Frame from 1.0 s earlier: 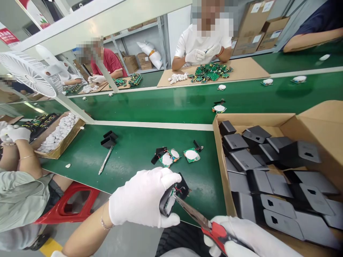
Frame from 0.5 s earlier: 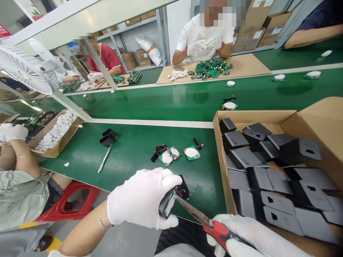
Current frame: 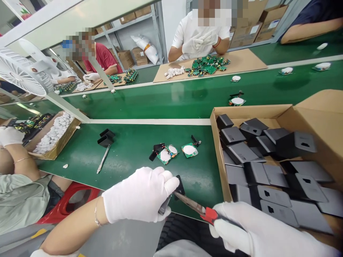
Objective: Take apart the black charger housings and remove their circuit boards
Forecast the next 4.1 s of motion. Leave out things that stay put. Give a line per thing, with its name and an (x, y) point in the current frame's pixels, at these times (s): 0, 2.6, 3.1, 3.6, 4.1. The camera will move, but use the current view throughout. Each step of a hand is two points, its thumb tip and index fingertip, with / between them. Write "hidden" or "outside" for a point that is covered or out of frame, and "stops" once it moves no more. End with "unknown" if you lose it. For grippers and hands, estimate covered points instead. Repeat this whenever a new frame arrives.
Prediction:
red-handled needle-nose pliers: (205, 212) hidden hidden (175, 183) (175, 183)
black charger housing with circuit board and plug: (168, 198) outside outside hidden hidden
left hand: (163, 201)/(169, 189) outside outside outside (152, 198)/(147, 183)

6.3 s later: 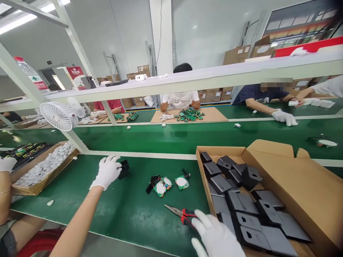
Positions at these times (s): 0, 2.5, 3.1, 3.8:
black charger housing: (123, 172) (165, 245) outside outside
black charger housing: (125, 165) (139, 177) stops
green circuit board with white pad and plug: (182, 183) (209, 247) outside outside
left hand: (121, 169)/(119, 168) (150, 245)/(160, 218) outside/(201, 248) outside/(197, 244)

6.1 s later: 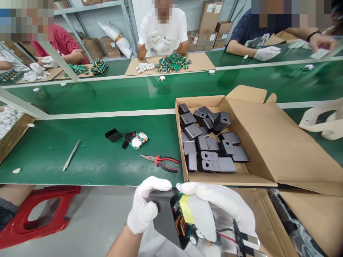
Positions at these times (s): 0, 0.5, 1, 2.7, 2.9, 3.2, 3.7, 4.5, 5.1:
black charger housing: (168, 216) (167, 214) (168, 211) (170, 213) (170, 209) (168, 213) (166, 214) (167, 201) (168, 213)
green circuit board with white pad and plug: hidden hidden (195, 213) (196, 215) (195, 215) (194, 216) (192, 219) (190, 205) (192, 216)
left hand: (151, 208)/(162, 189) (151, 205)/(161, 188) (152, 200)/(163, 186) (153, 200)/(163, 188) (153, 197)/(163, 186) (151, 200)/(162, 188) (147, 196)/(160, 186) (189, 229)/(170, 179) (182, 228)/(168, 186)

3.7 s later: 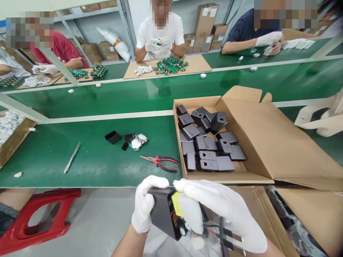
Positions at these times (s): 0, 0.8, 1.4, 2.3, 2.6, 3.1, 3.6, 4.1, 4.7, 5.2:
black charger housing: (165, 211) (166, 199) (167, 210) (162, 199) (164, 197) (161, 195) (157, 195) (157, 194) (159, 192) (155, 190)
green circuit board with white pad and plug: (188, 213) (187, 201) (189, 212) (178, 203) (174, 200) (166, 193) (161, 192) (161, 190) (163, 189) (158, 188)
left hand: (146, 195)/(159, 185) (188, 225)/(169, 177) (181, 224)/(167, 184) (183, 226)/(165, 179) (176, 204)/(166, 177) (174, 209)/(158, 182) (166, 206)/(152, 182) (166, 204)/(156, 183) (163, 196)/(158, 181) (158, 185)/(153, 171)
right hand: (204, 222)/(182, 189) (187, 216)/(181, 178) (196, 234)/(192, 190) unknown

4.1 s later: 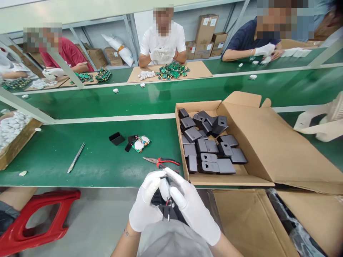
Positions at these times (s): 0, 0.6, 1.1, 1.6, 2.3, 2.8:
black charger housing: (161, 193) (162, 191) (159, 189) (155, 157) (163, 164) (164, 162)
left hand: (169, 203)/(160, 182) (166, 196)/(162, 179) (162, 185)/(157, 170) (141, 148)/(151, 145) (157, 153)/(163, 151) (157, 153)/(163, 149)
right hand: (172, 186)/(165, 169) (172, 179)/(164, 167) (180, 169)/(169, 159) (188, 168)/(174, 160) (163, 144)/(155, 157) (163, 141)/(163, 161)

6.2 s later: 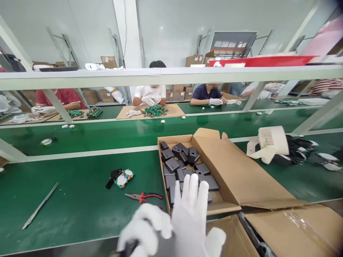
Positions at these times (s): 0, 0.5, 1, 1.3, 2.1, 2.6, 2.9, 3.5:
black charger housing: hidden hidden (146, 195) (143, 198) (145, 192) (154, 202) (153, 203) (154, 225)
right hand: (204, 218)/(192, 173) (204, 209)/(180, 176) (146, 171)/(137, 177) (133, 175)/(142, 193) (134, 167)/(139, 179) (160, 208)/(151, 186) (155, 209)/(152, 193) (156, 224)/(151, 196)

